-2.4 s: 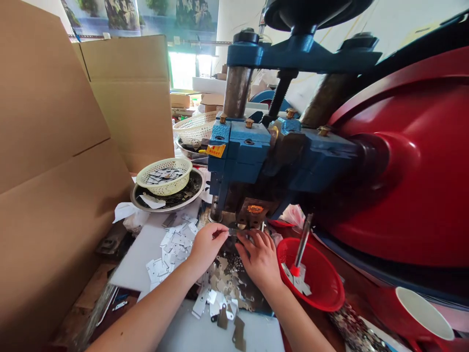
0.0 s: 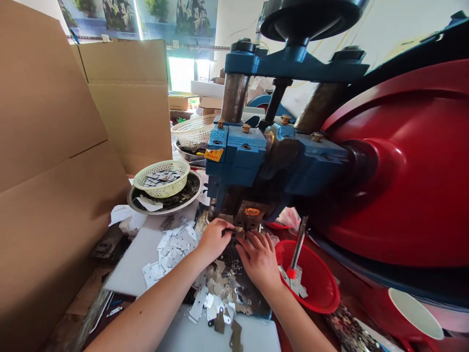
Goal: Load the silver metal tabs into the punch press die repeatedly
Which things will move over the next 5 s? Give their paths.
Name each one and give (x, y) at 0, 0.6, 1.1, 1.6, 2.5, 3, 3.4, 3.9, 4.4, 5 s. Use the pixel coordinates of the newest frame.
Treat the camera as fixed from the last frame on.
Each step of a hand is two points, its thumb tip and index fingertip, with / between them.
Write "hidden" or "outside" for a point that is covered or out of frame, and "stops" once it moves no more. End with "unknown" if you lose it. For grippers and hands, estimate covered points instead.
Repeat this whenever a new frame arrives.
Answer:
rectangular silver metal tab: hidden hidden hidden hidden (199, 299) (200, 289) (204, 269) (225, 250) (237, 229) (234, 235)
left hand: (228, 231)/(234, 229) (231, 231)/(236, 229) (211, 239)/(215, 234) (194, 268)/(199, 264) (195, 316)/(202, 289) (199, 298)/(205, 290) (201, 269)/(201, 280) (214, 253)/(216, 256) (230, 232)/(232, 224) (211, 254)/(214, 255)
right hand: (239, 245)/(236, 237) (237, 243)/(236, 235) (296, 276)/(279, 272) (295, 272)/(284, 255) (267, 277)/(265, 273) (234, 268)/(231, 272) (236, 263)/(232, 268) (240, 230)/(239, 233) (243, 232)/(242, 231) (257, 261)/(253, 258)

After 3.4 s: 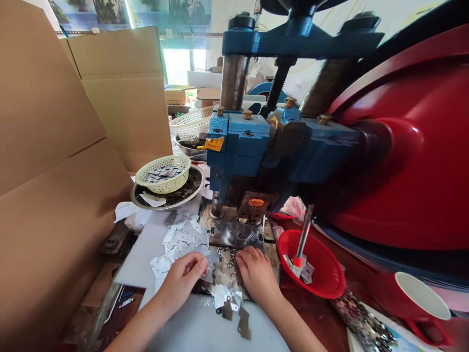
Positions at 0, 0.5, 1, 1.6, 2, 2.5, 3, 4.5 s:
rectangular silver metal tab: (210, 260) (230, 241) (241, 220) (239, 227) (239, 227) (239, 227) (239, 227) hidden
left hand: (207, 261)/(208, 271) (219, 244)/(221, 248) (235, 224)/(236, 216) (216, 246)/(220, 246) (221, 273)/(217, 269) (214, 259)/(213, 263) (214, 257)/(218, 250) (232, 223)/(234, 222)
right hand: (242, 254)/(238, 258) (244, 222)/(243, 224) (247, 223)/(247, 222) (263, 251)/(258, 248) (257, 253)/(252, 248) (252, 249)/(249, 243) (255, 249)/(251, 248) (244, 235)/(241, 227)

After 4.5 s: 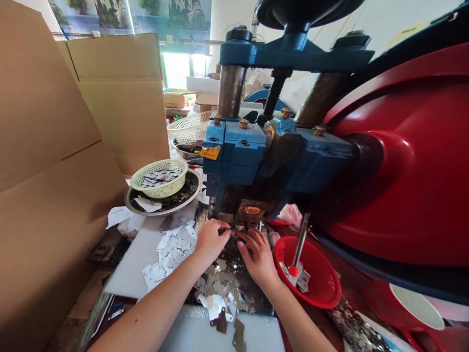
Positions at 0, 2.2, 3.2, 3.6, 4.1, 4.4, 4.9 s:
rectangular silver metal tab: hidden (208, 269) (207, 262) (217, 263) (230, 263) (235, 239) (237, 229)
left hand: (228, 229)/(230, 228) (207, 264)/(210, 262) (215, 273)/(216, 274) (211, 277)/(213, 283) (225, 265)/(224, 253) (230, 236)/(233, 234) (231, 230)/(235, 224)
right hand: (240, 243)/(237, 234) (280, 245)/(280, 244) (240, 235)/(238, 237) (236, 256)/(230, 247) (235, 259)/(232, 251) (242, 237)/(240, 236) (242, 230)/(240, 231)

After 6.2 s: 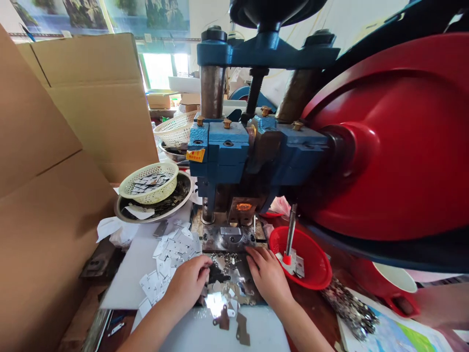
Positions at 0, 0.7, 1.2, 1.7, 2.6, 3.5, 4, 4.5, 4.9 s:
left hand: (206, 269)/(214, 264) (206, 264)/(212, 263) (207, 251)/(208, 250) (226, 228)/(227, 227) (224, 228)/(224, 226) (208, 239)/(211, 236) (166, 313)/(175, 288) (184, 291)/(186, 287) (196, 266)/(197, 272)
right hand: (250, 256)/(244, 248) (250, 245)/(246, 247) (233, 236)/(229, 230) (241, 237)/(236, 228) (236, 239)/(233, 230) (295, 261)/(276, 258) (259, 242)/(254, 238) (284, 243)/(285, 242) (240, 266)/(234, 266)

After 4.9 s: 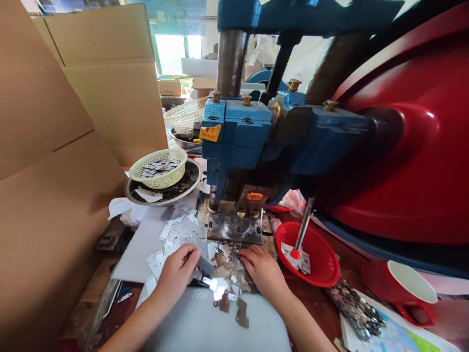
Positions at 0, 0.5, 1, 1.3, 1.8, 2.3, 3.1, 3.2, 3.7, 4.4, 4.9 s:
rectangular silver metal tab: (206, 266) (221, 254) (226, 242) (223, 243) (222, 251) (235, 221) stops
left hand: (199, 250)/(201, 256) (213, 244)/(214, 241) (216, 242)/(217, 236) (238, 252)/(236, 250) (232, 272)/(235, 240) (230, 217)/(229, 213) (217, 253)/(219, 252) (219, 258)/(219, 254) (216, 251)/(220, 247) (224, 225)/(228, 223) (230, 217)/(232, 216)
right hand: (243, 254)/(237, 254) (244, 223)/(240, 225) (240, 237)/(235, 236) (234, 252)/(229, 250) (236, 259)/(228, 253) (242, 219)/(240, 218) (258, 241)/(254, 239) (256, 242)/(252, 241) (251, 242)/(247, 237) (239, 222)/(236, 221) (242, 226)/(239, 218)

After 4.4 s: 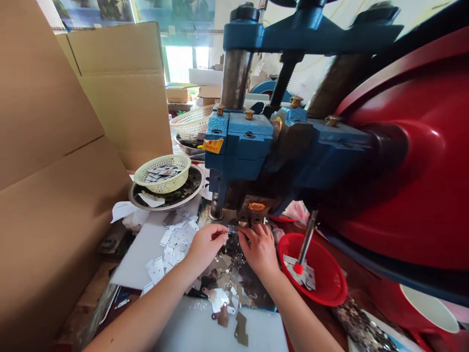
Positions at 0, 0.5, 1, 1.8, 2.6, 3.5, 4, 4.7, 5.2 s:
left hand: (226, 234)/(229, 231) (231, 226)/(233, 224) (232, 225)/(234, 224) (192, 255)/(197, 252) (187, 281)/(189, 278) (159, 300)/(162, 268) (161, 292)/(160, 292) (229, 266)/(224, 250) (230, 259)/(229, 255)
right hand: (240, 231)/(238, 230) (243, 236)/(241, 227) (242, 237)/(240, 230) (301, 266)/(282, 249) (290, 258)/(290, 256) (252, 267)/(250, 270) (242, 232)/(238, 228) (234, 266)/(226, 273) (233, 265)/(223, 271)

